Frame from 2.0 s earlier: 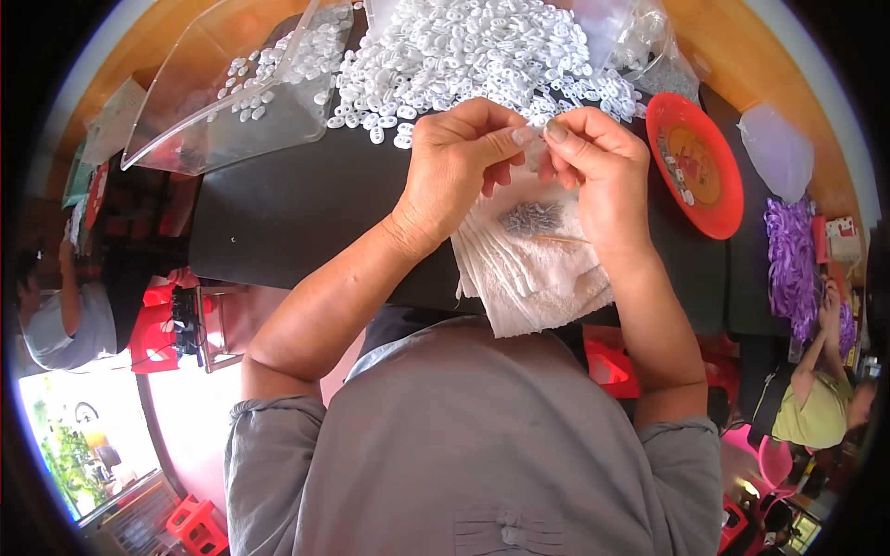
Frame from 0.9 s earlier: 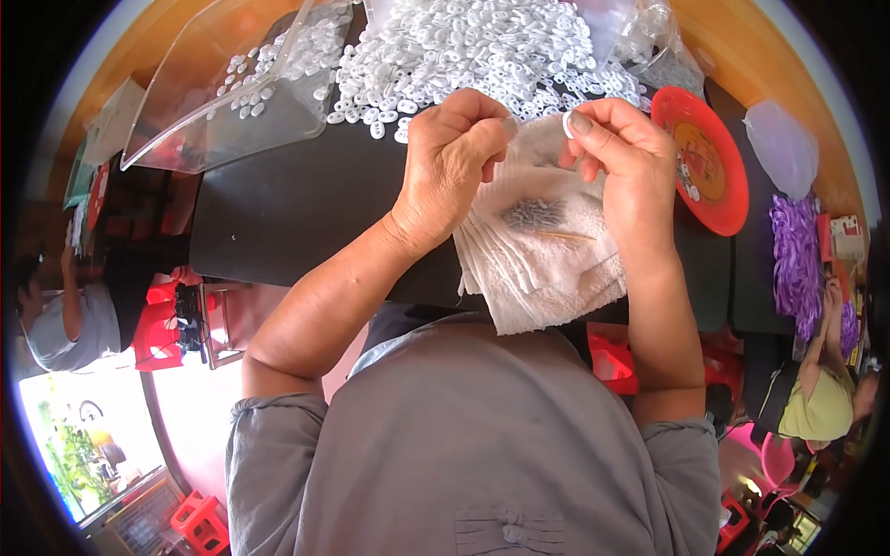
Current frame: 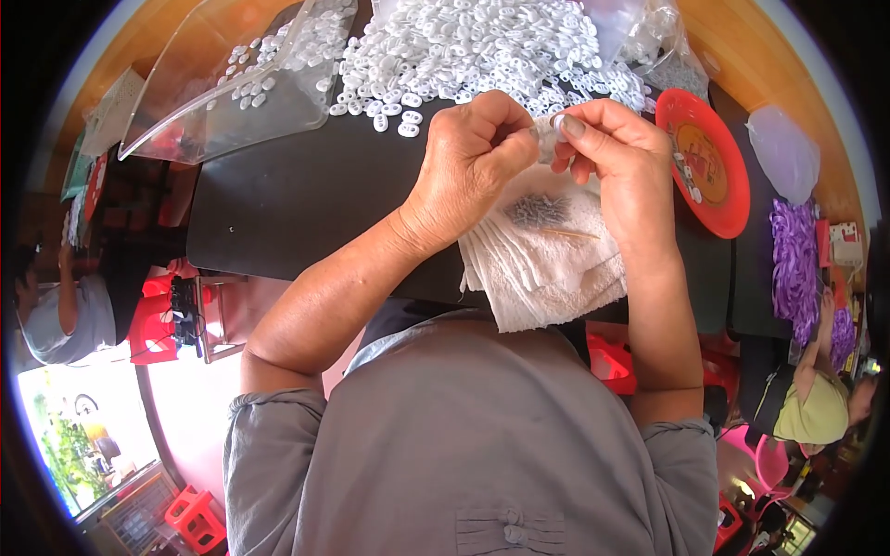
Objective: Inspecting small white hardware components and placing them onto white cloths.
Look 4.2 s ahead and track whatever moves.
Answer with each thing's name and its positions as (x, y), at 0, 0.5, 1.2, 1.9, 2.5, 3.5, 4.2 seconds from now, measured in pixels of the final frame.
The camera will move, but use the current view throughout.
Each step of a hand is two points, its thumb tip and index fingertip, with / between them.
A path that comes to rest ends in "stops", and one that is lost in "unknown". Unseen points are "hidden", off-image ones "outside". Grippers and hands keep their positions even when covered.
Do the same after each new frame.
small white oval plastic component: (556, 122) (555, 122) (550, 123) (556, 122) (536, 125) (548, 126) (552, 120)
right hand: (570, 120)/(558, 125) (567, 122)/(557, 123) (563, 124)/(553, 124) (568, 119)/(559, 125) (543, 120)/(538, 133) (561, 120)/(554, 130) (567, 112)/(560, 126)

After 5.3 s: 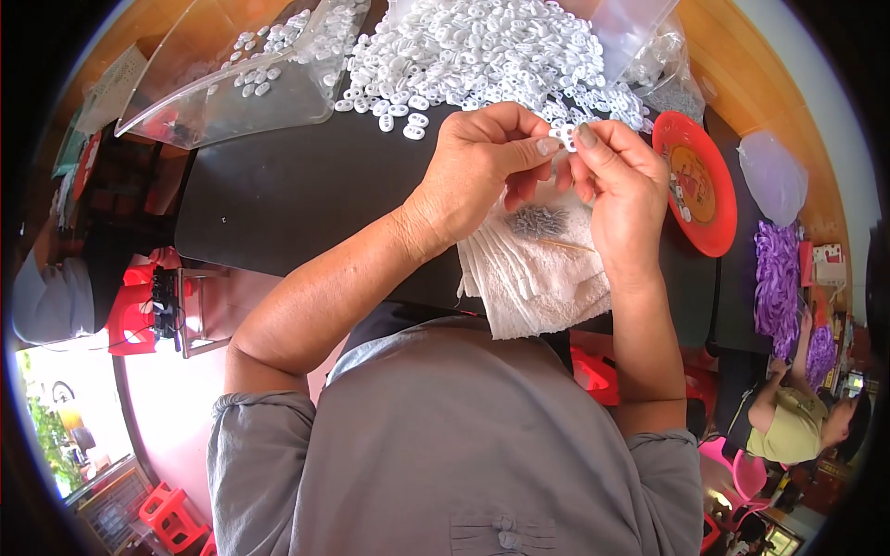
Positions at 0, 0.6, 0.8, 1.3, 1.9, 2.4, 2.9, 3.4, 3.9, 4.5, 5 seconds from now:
small white oval plastic component: (567, 136) (556, 139) (552, 137) (569, 137) hidden hidden hidden hidden hidden (611, 138) (602, 159)
left hand: (550, 140)/(547, 147) (548, 147)/(543, 153) (548, 146)/(543, 153) (544, 144)/(541, 150) (545, 157)/(543, 161) (547, 162)/(543, 164) (549, 163)/(545, 165) (546, 162)/(543, 163) (542, 156)/(541, 153) (536, 165)/(536, 161) (568, 154)/(561, 147)
right hand: (583, 131)/(572, 142) (568, 135)/(560, 145) (564, 136)/(557, 146) (580, 130)/(572, 141) (607, 143)/(619, 148) (607, 147)/(619, 151) (604, 148)/(616, 151) (605, 150)/(610, 148) (600, 140)/(603, 138) (612, 137)/(626, 165) (609, 149)/(610, 173)

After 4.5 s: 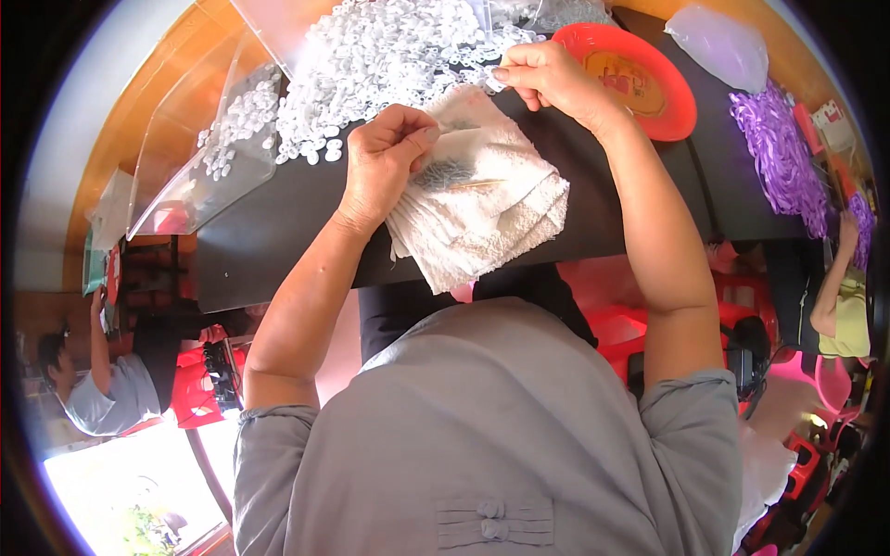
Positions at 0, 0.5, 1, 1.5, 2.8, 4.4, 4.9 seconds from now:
small white oval plastic component: (495, 75) (464, 96) (462, 92) (460, 88) (451, 79) (439, 100) (447, 81)
left hand: (435, 132)/(436, 129) (446, 109)/(445, 107) (451, 94)/(450, 92) (453, 95)/(455, 105) (445, 86)/(450, 96) (463, 115)/(449, 90) (442, 94)/(444, 102)
right hand: (495, 74)/(524, 91) (465, 84)/(482, 104) (462, 73)/(469, 89) (467, 84)/(473, 101) (461, 72)/(460, 75) (447, 87)/(448, 103) (458, 75)/(454, 81)

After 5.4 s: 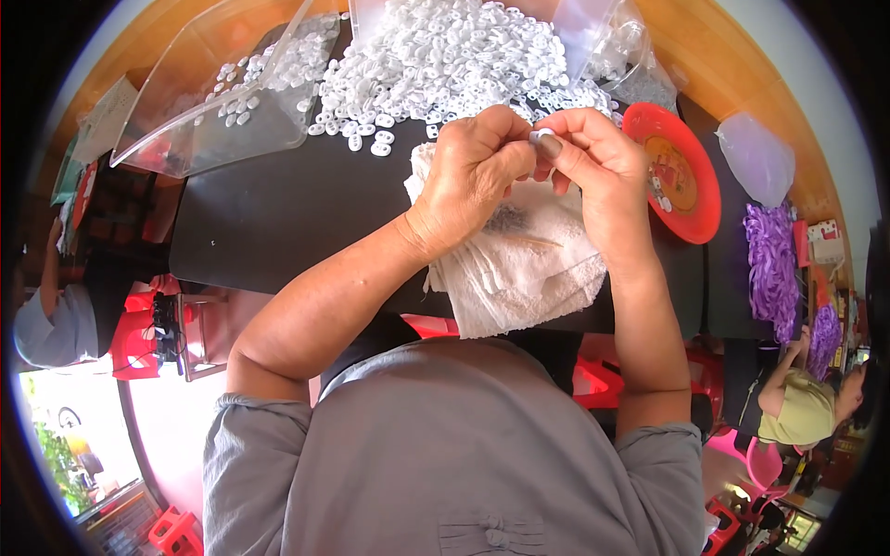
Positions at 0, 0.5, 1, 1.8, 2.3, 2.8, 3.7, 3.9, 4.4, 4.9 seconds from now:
small white oval plastic component: (540, 136) (578, 131) (552, 132) (533, 141) (581, 121) (540, 200) stops
left hand: (531, 148)/(537, 151) (527, 137)/(524, 145) (543, 140)/(537, 145) (532, 132)/(529, 143) (530, 124)/(527, 137) (497, 102)/(498, 111) (543, 144)/(551, 126) (548, 146)/(562, 121) (546, 138)/(560, 120) (542, 143)/(550, 128)
right hand: (550, 139)/(543, 133) (590, 127)/(583, 118) (567, 135)/(563, 131) (542, 135)/(540, 135) (590, 120)/(577, 100) (550, 201)/(542, 187) (410, 130)/(389, 131) (399, 136)/(381, 135) (404, 117)/(385, 114) (408, 132)/(398, 121)

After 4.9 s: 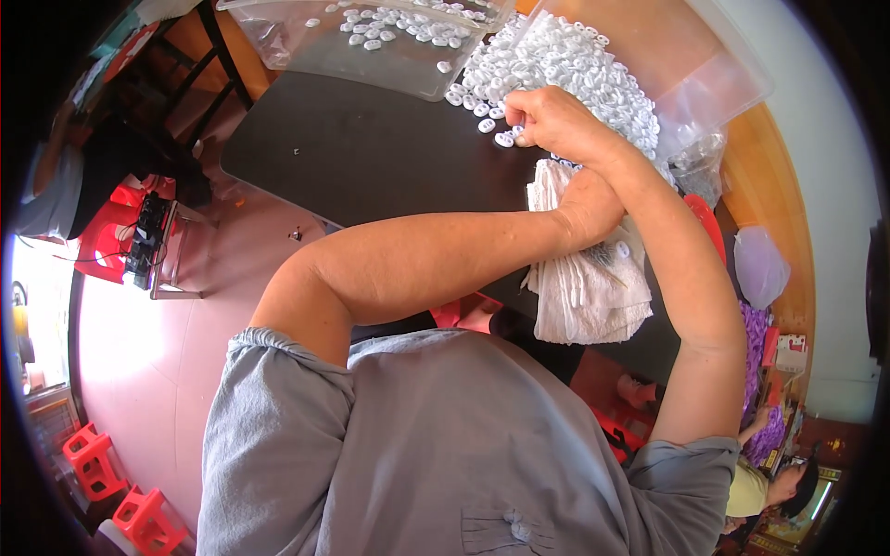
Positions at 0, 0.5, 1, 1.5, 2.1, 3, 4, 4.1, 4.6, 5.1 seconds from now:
small white oval plastic component: (517, 131) (526, 128) (647, 223) (620, 239) (650, 186) (647, 192) (655, 206) (654, 209) (650, 218) (649, 219)
left hand: (628, 201)/(635, 192) (632, 209)/(628, 204) (629, 198)/(622, 203) (627, 195)/(619, 202) (632, 188)/(625, 195) (643, 190)/(633, 195) (654, 221)/(658, 198) (653, 226)/(658, 200) (653, 243)/(650, 214) (655, 241)/(650, 218)
right hand: (525, 141)/(520, 127) (533, 134)/(529, 120) (646, 224)/(649, 219) (628, 243)/(630, 237) (657, 187)/(645, 190) (654, 196)/(641, 199) (667, 208)/(653, 212) (669, 209)/(653, 216) (664, 215)/(649, 224) (664, 216)/(647, 226)

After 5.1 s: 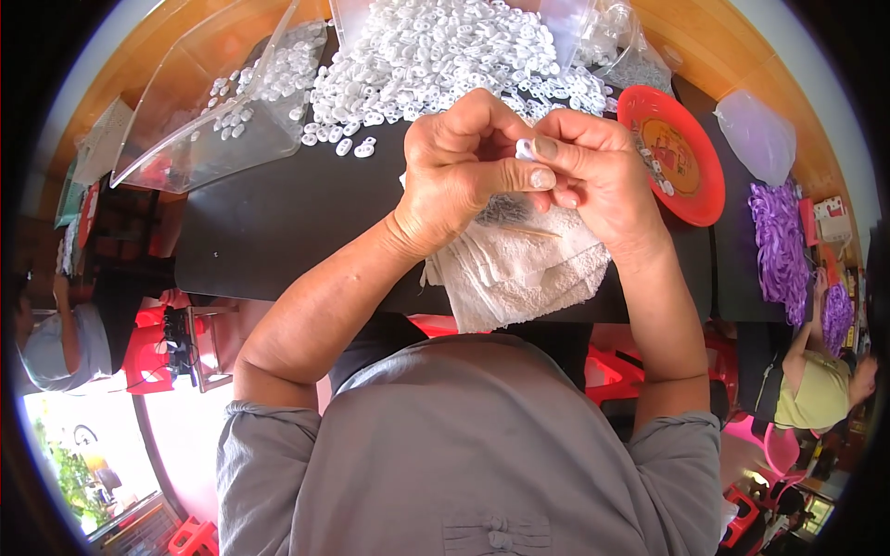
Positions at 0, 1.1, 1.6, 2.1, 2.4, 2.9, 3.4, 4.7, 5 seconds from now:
left hand: (547, 170)/(521, 147) (546, 189)/(515, 152) (551, 188)/(514, 154) outside (231, 49)/(221, 32) (493, 146)/(492, 137) (502, 154)/(501, 148) (502, 127)/(492, 132) (388, 119)/(374, 113)
right hand: (541, 134)/(533, 155) (536, 143)/(532, 157) (537, 144)/(526, 156) (553, 146)/(558, 147) (541, 184)/(541, 171) (546, 199)/(547, 190) (547, 204)/(547, 195) (537, 137)/(538, 132) (530, 141)/(532, 140)

